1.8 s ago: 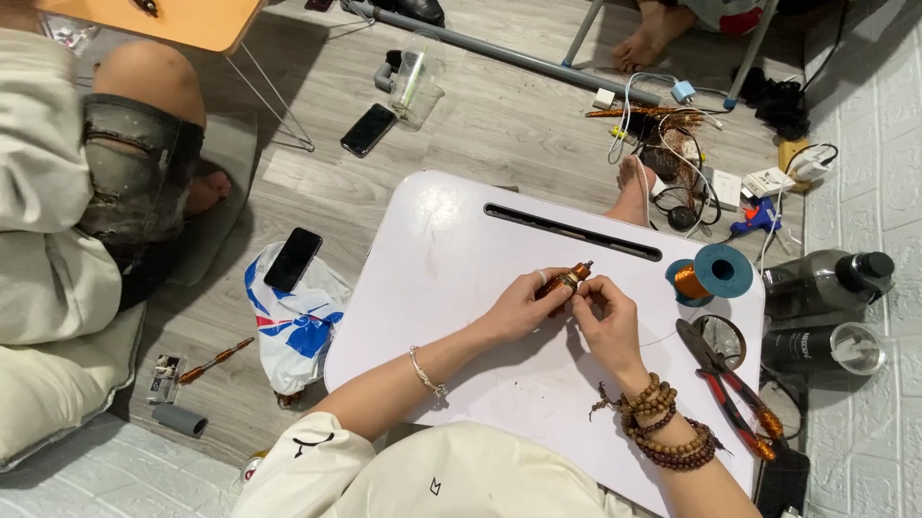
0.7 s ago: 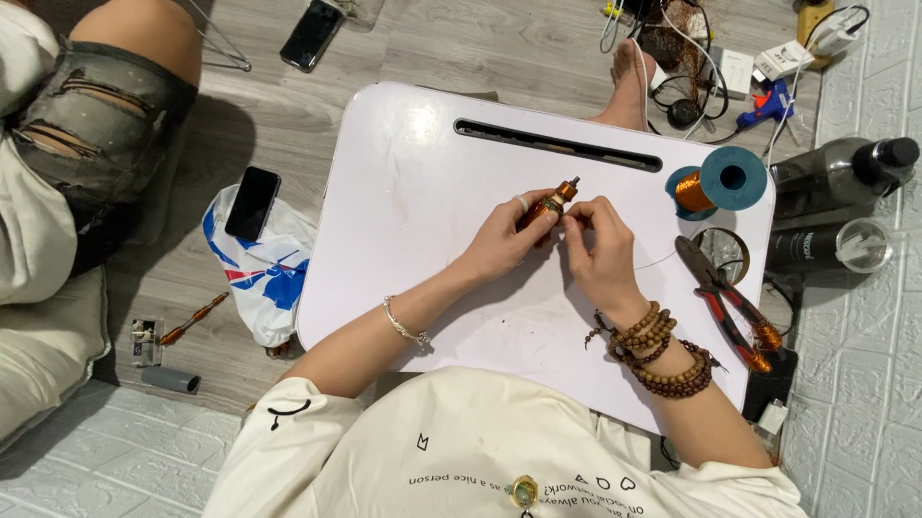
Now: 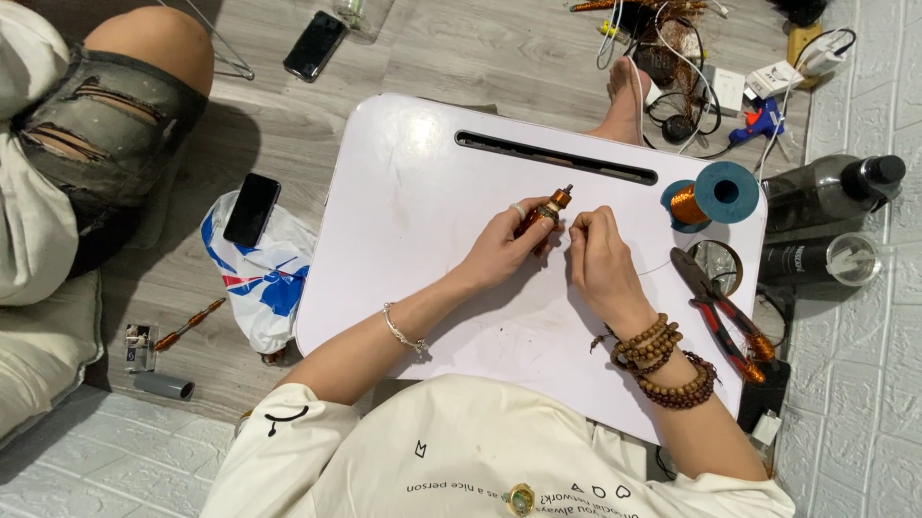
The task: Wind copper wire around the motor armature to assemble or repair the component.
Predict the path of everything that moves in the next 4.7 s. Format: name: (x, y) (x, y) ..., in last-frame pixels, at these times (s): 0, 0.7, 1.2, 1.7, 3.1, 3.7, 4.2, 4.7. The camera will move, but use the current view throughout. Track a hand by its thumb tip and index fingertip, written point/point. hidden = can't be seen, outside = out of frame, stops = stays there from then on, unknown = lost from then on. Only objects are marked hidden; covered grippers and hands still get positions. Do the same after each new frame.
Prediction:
right hand: (578, 228)/(577, 232) (580, 226)/(576, 230) (578, 226)/(576, 231) (560, 235)/(548, 231) (565, 244)/(564, 245) (568, 246)/(564, 246) (565, 240)/(562, 238) (561, 241)/(564, 238)

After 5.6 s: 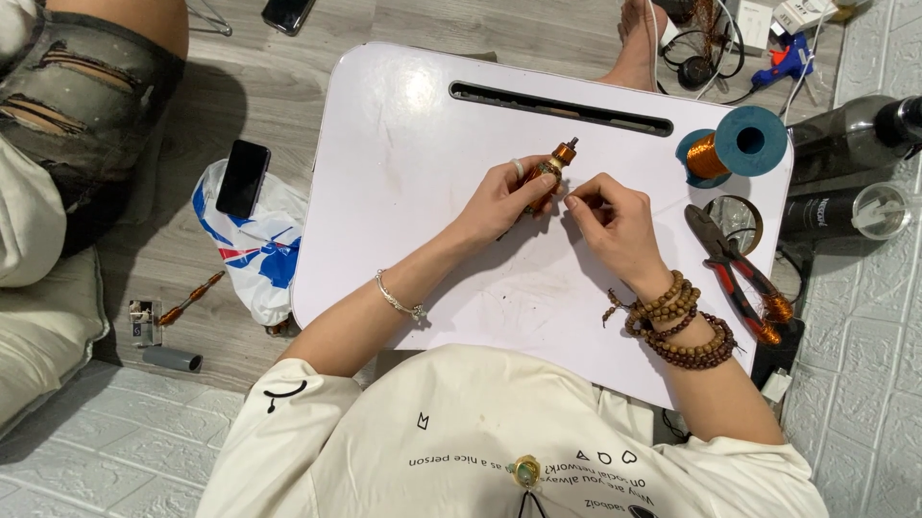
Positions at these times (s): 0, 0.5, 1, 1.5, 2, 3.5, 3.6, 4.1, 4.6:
copper-wound motor armature: (549, 170) (549, 169) (552, 175) (558, 185) (562, 190) (553, 176) (554, 172) (557, 181) (557, 181)
left hand: (558, 178)/(568, 162) (560, 182)/(568, 162) (561, 191)/(564, 169) (556, 181)/(572, 171) (561, 190)/(574, 175) (562, 177)/(572, 160) (557, 178)/(566, 158) (554, 176)/(553, 176) (550, 169)/(551, 176)
right hand: (571, 199)/(571, 202) (575, 192)/(584, 182) (567, 195)/(568, 194) stops

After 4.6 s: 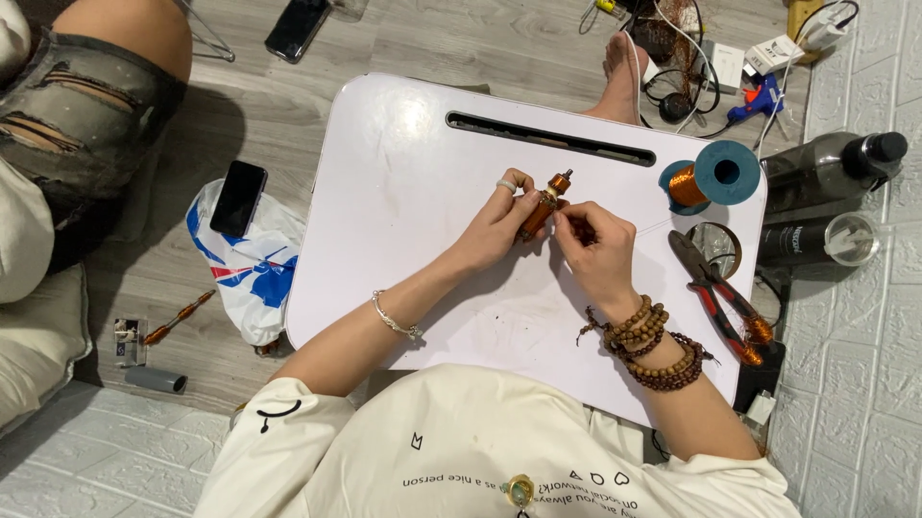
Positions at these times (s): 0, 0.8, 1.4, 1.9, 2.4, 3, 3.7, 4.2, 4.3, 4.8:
left hand: (538, 193)/(540, 199) (539, 204)/(540, 201) (542, 204)/(541, 199) (539, 204)/(541, 193) (541, 205)/(545, 191) (545, 201)/(543, 191) (536, 201)/(541, 197) (535, 197)/(539, 195) (540, 201)/(543, 198) (549, 215)/(550, 208)

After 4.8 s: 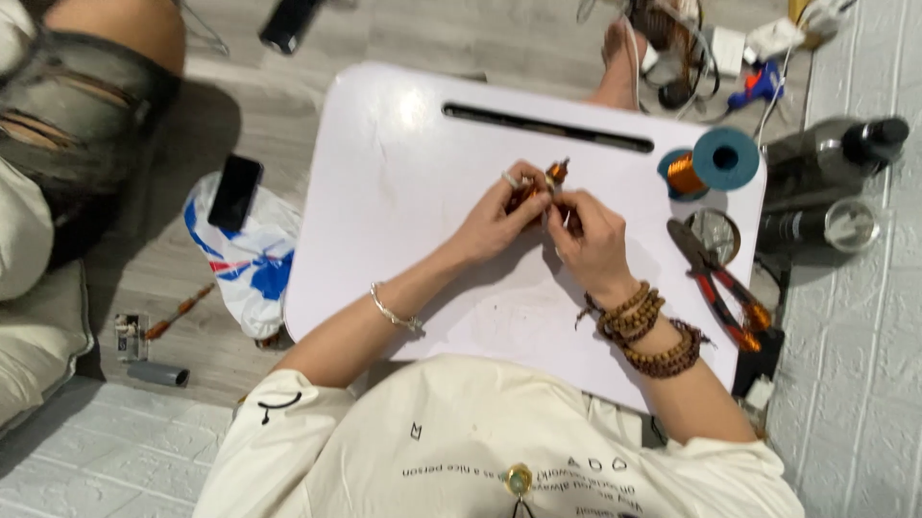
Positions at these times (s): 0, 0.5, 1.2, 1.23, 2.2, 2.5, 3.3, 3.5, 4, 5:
left hand: (548, 200)/(548, 193) (539, 190)/(542, 193) (532, 184)/(536, 189) (531, 184)/(536, 190) (535, 184)/(539, 189) (546, 190)/(549, 191) (533, 196)/(545, 180) (529, 194)/(544, 182) (535, 204)/(547, 189) (534, 193)/(545, 188)

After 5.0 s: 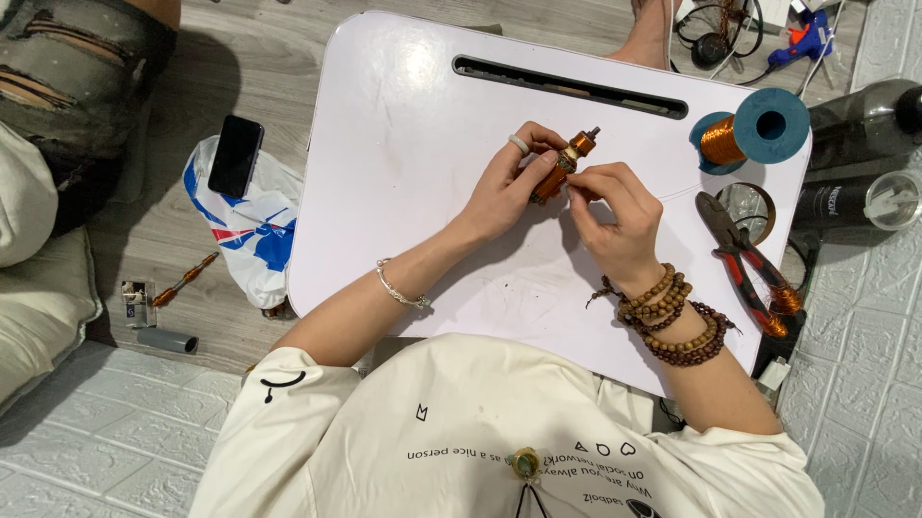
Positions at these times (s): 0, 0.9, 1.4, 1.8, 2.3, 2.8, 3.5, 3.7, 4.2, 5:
left hand: (554, 156)/(566, 151) (559, 152)/(572, 145) (556, 157)/(563, 149) (557, 159)/(562, 157) (560, 173)/(562, 168) (560, 166)/(561, 170) (570, 164)/(568, 167) (569, 163)/(567, 166) (557, 156)/(556, 157) (557, 159)/(558, 145)
right hand: (572, 183)/(570, 177) (576, 179)/(587, 164) (575, 176)/(604, 114) (574, 180)/(590, 127) (577, 183)/(593, 132) (575, 181)/(591, 134) (579, 170)/(587, 163) (580, 170)/(582, 165) stops

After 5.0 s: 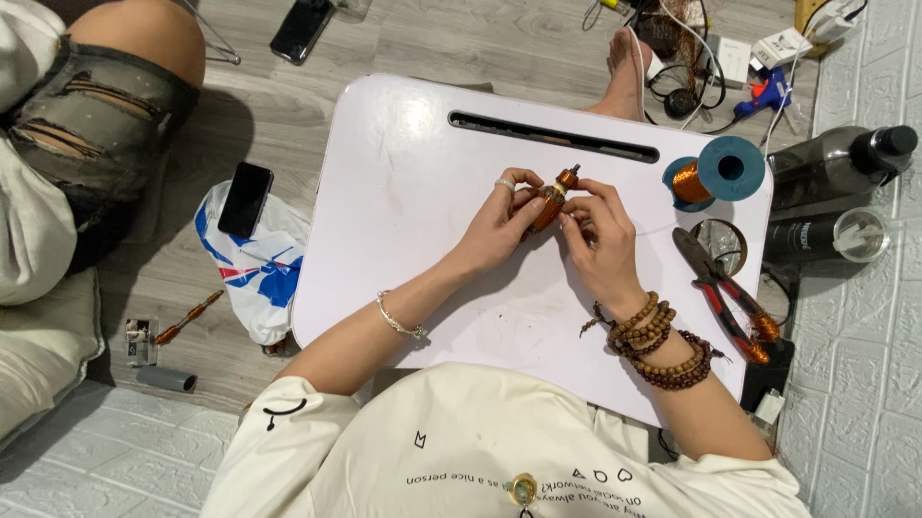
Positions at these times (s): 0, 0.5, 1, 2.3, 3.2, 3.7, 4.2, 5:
copper-wound motor armature: (552, 200) (554, 201) (562, 207) (549, 215) (549, 218) (542, 210) stops
thin copper wire strand: (563, 213) (570, 211) (576, 220) (567, 222) (566, 215) (588, 228) stops
left hand: (543, 201)/(545, 189) (550, 215)/(546, 191) (565, 233)/(561, 183) (566, 240)/(569, 184) (566, 238)/(565, 203) (567, 221)/(562, 200) (555, 216)/(552, 206) (557, 222)/(558, 204)
right hand: (567, 214)/(567, 211) (572, 211)/(572, 208) (578, 214)/(579, 215) (576, 219)/(571, 224) (570, 220)/(565, 217) (668, 87)/(706, 64) outside outside

